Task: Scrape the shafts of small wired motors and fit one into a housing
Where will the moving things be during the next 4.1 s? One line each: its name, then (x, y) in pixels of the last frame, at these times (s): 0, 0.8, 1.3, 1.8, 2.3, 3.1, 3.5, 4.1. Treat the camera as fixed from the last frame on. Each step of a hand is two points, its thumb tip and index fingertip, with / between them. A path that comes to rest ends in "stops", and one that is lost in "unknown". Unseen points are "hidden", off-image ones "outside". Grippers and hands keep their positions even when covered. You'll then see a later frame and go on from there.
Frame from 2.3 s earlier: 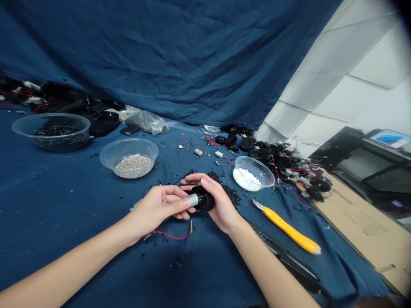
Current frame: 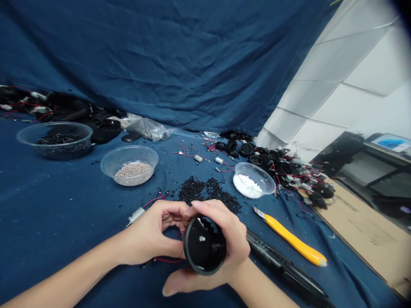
round black plastic housing: (205, 245) (203, 254) (204, 251) (201, 244) (189, 271) (203, 268) (198, 257) (193, 244)
left hand: (194, 258)/(192, 232) (194, 265)/(187, 243) (197, 266)/(199, 254) (195, 254)/(196, 245) (191, 306)/(176, 272) (203, 283)/(188, 267) (202, 274)/(192, 268) (190, 248)/(199, 240)
right hand: (155, 294)/(194, 205) (172, 298)/(193, 210) (178, 297)/(194, 209) (176, 262)/(189, 208) outside/(170, 233) (173, 303)/(182, 234) unknown

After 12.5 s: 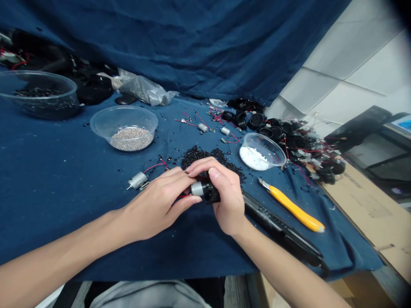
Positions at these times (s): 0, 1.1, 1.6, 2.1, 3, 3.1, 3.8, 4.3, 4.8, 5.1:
round black plastic housing: (210, 190) (196, 218) (195, 215) (188, 182) (177, 167) (181, 165) (182, 169) stops
small silver motor with red and black wires: (197, 189) hidden hidden hidden (179, 185) (183, 181) (184, 184) stops
left hand: (199, 197)/(199, 193) (185, 214)/(198, 209) (186, 215)/(196, 214) (195, 198)/(194, 192) (173, 159)/(196, 171) (175, 157)/(197, 169) (177, 159)/(199, 167) (176, 160)/(197, 167) (177, 161)/(197, 170) (178, 162)/(197, 171)

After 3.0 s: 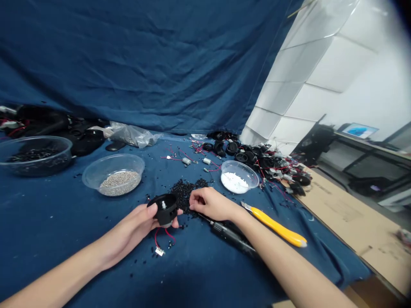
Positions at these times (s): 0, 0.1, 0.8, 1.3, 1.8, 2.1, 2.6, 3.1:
right hand: (193, 207)/(194, 211) (194, 206)/(192, 208) (198, 202)/(195, 206) (196, 204)/(192, 206) (197, 211)/(191, 214) (196, 212)/(192, 215) (198, 214)/(193, 217) (195, 209)/(194, 215)

